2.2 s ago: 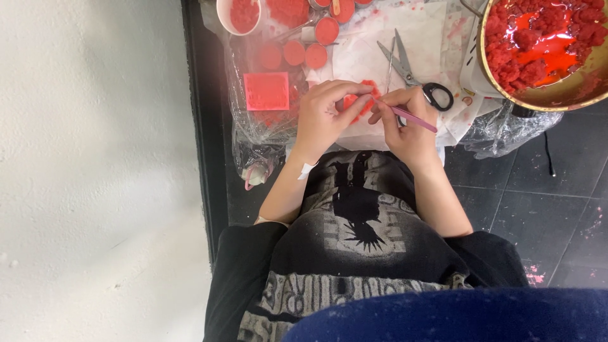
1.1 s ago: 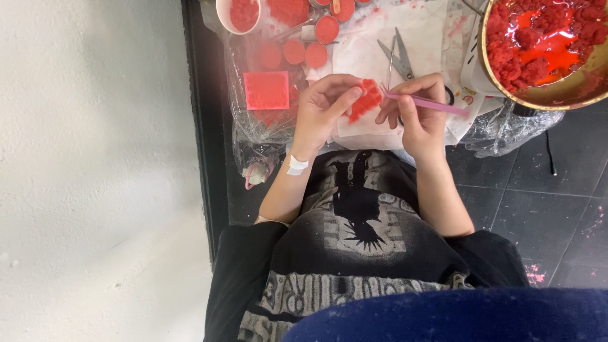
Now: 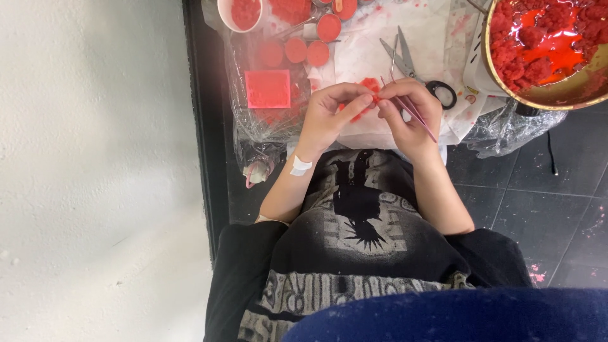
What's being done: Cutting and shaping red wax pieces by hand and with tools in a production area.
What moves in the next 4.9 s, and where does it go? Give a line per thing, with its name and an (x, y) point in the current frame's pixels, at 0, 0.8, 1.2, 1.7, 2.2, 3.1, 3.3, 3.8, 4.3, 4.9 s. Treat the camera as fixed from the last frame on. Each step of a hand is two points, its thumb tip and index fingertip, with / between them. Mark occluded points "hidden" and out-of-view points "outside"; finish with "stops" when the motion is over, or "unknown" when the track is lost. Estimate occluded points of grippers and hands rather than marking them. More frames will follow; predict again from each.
pink tweezers: (414, 114) (414, 107) (404, 106) (404, 107) (397, 115) (398, 108) (421, 100) (412, 110) (418, 105) (413, 111)
flat jagged red wax piece: (362, 100) (362, 100) (362, 100) (362, 100) (362, 100) (362, 100) (362, 100) (360, 109) (364, 110) (355, 113)
left hand: (367, 102)/(372, 96) (355, 95)/(357, 87) (270, 32)/(269, 21) (286, 25)/(281, 24) (365, 91)/(366, 88) outside (414, 14)/outside (358, 99)/(351, 86) (354, 106)/(357, 88) (360, 108)/(362, 101)
right hand: (379, 102)/(383, 95) (390, 92)/(383, 88) (380, 93)/(374, 88) (381, 96)/(396, 85) (376, 101)/(393, 94) (379, 95)/(390, 73) (401, 83)/(407, 71) (391, 95)/(393, 81) (382, 103)/(391, 89) (376, 105)/(385, 94)

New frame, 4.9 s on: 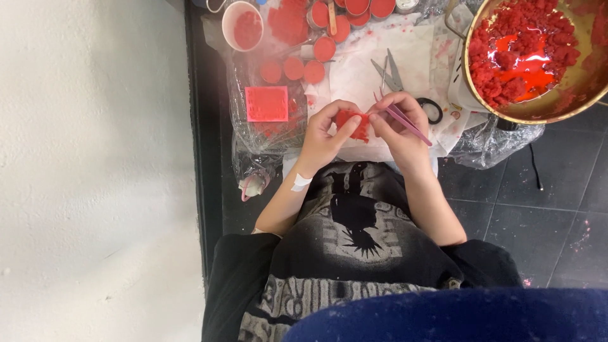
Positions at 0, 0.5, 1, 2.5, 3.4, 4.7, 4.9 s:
pink tweezers: (407, 123) (413, 118) (518, 130) (400, 103) stops
flat jagged red wax piece: (352, 124) (349, 121) (352, 116) (339, 125) stops
left hand: (357, 120)/(358, 114) (350, 112)/(352, 108) (347, 114)/(345, 108) (354, 132)/(349, 93) (354, 133)/(354, 105) (353, 136)/(355, 122) (354, 135)/(356, 122)
right hand: (372, 117)/(380, 107) (381, 109)/(391, 98) (517, 76)/(523, 78) (388, 103)/(372, 114) (386, 103)/(373, 118) stops

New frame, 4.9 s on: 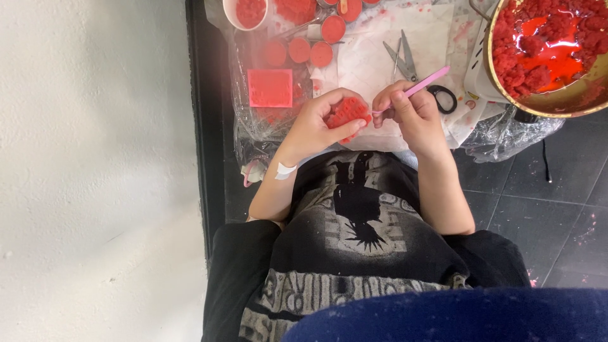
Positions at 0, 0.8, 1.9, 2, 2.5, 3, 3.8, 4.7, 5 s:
pink tweezers: (414, 88) (408, 94) (407, 91) (410, 88) (410, 91) (408, 95) (403, 96) (397, 93) (397, 94)
flat jagged red wax piece: (349, 115) (349, 117) (356, 110) (368, 107) (363, 92) (361, 93) (355, 98) stops
left hand: (361, 123)/(364, 109) (364, 129)/(364, 121) (368, 121)/(369, 95) (358, 101)/(347, 75) (353, 107)/(361, 106) (355, 107)/(353, 104) (357, 109)/(351, 105) (356, 120)/(350, 112) (356, 122)/(350, 114)
right hand: (397, 92)/(385, 107) (391, 100)/(384, 112) (386, 101)/(381, 112) (389, 95)/(383, 108) (390, 92)/(381, 98) (391, 95)/(381, 100) (392, 94)/(376, 92) (386, 94)/(374, 101) (384, 96)/(373, 103)

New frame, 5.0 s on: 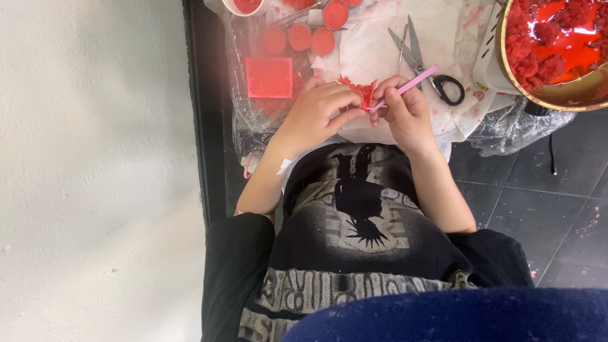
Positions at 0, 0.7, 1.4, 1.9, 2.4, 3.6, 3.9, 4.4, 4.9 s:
pink tweezers: (406, 86) (408, 86) (405, 84) (414, 80) (416, 84) (424, 88) (413, 91) stops
flat jagged red wax piece: (359, 92) (362, 94) (360, 77) (357, 77) (364, 80) (348, 97) (348, 98) (357, 96) (357, 100)
left hand: (362, 115)/(356, 107) (358, 121)/(355, 118) (313, 59)/(306, 54) (304, 27)/(299, 16) (360, 90)/(353, 87) (347, 92)/(350, 86) (347, 89)/(350, 81) (355, 88)/(358, 81) (360, 93)/(360, 86)
right hand: (392, 88)/(380, 95) (394, 88)/(384, 95) (383, 82)/(379, 82) (392, 76)/(385, 78) (414, 77)/(389, 73) (413, 85)/(397, 75) (398, 90)/(394, 81) (407, 91)/(399, 89) (408, 90)/(399, 89)

